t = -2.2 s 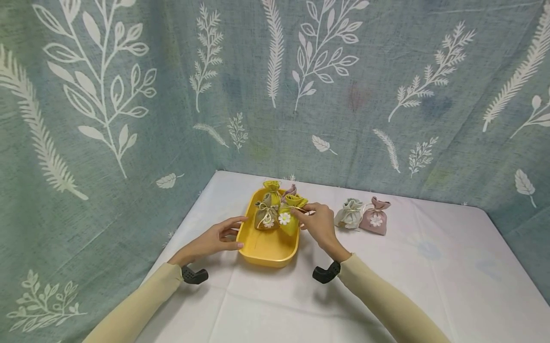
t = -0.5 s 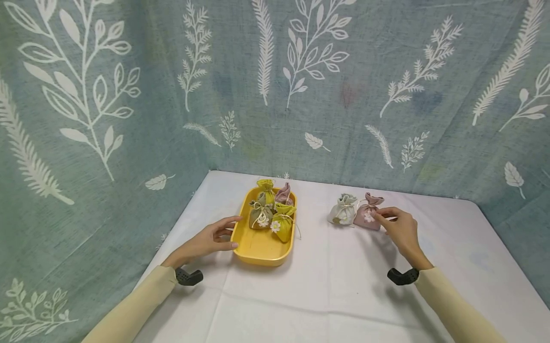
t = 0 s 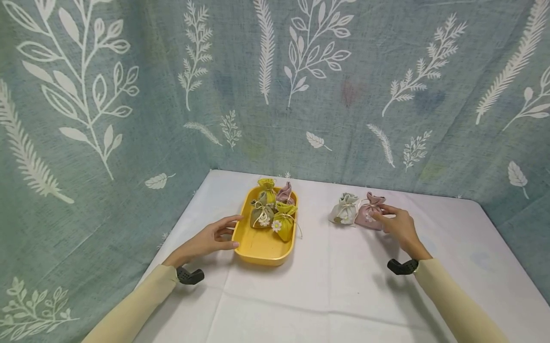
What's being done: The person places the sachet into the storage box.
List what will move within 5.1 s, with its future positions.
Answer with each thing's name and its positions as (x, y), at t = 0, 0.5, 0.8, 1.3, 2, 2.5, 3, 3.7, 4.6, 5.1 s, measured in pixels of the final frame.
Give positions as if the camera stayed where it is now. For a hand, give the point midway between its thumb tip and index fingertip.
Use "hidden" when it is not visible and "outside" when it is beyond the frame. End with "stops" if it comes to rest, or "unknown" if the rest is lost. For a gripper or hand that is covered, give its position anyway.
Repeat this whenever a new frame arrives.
dusty pink sachet with white flower: (370, 214) (370, 214) (370, 216) (372, 220) (362, 219) (345, 219) (329, 216) (295, 216) (264, 227) (259, 232)
right hand: (364, 207) (363, 209) (362, 213) (364, 215) (357, 218) (340, 215) (323, 214) (287, 211) (264, 224) (250, 220)

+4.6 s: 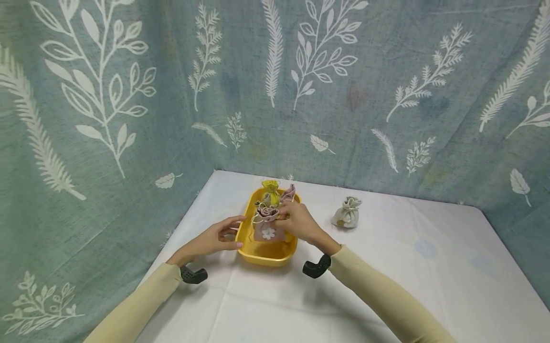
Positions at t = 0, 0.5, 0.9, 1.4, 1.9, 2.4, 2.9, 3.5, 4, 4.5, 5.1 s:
pale gray sachet: (347, 214) (347, 214) (347, 214) (347, 214) (347, 214) (352, 210) (354, 211) (353, 211) (348, 210) (340, 213) (332, 219)
right hand: (269, 225) (255, 220) (270, 214) (311, 207) (338, 214) (343, 206) (339, 205) (338, 207) (330, 207) (319, 210) (305, 216)

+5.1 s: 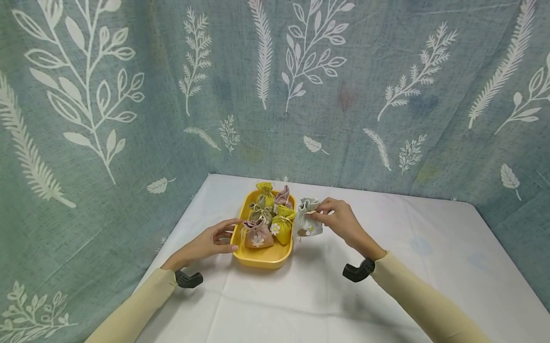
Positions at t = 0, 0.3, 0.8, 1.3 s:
pale gray sachet: (308, 219) (298, 224) (282, 230) (274, 237)
right hand: (299, 217) (290, 221) (275, 229) (267, 234)

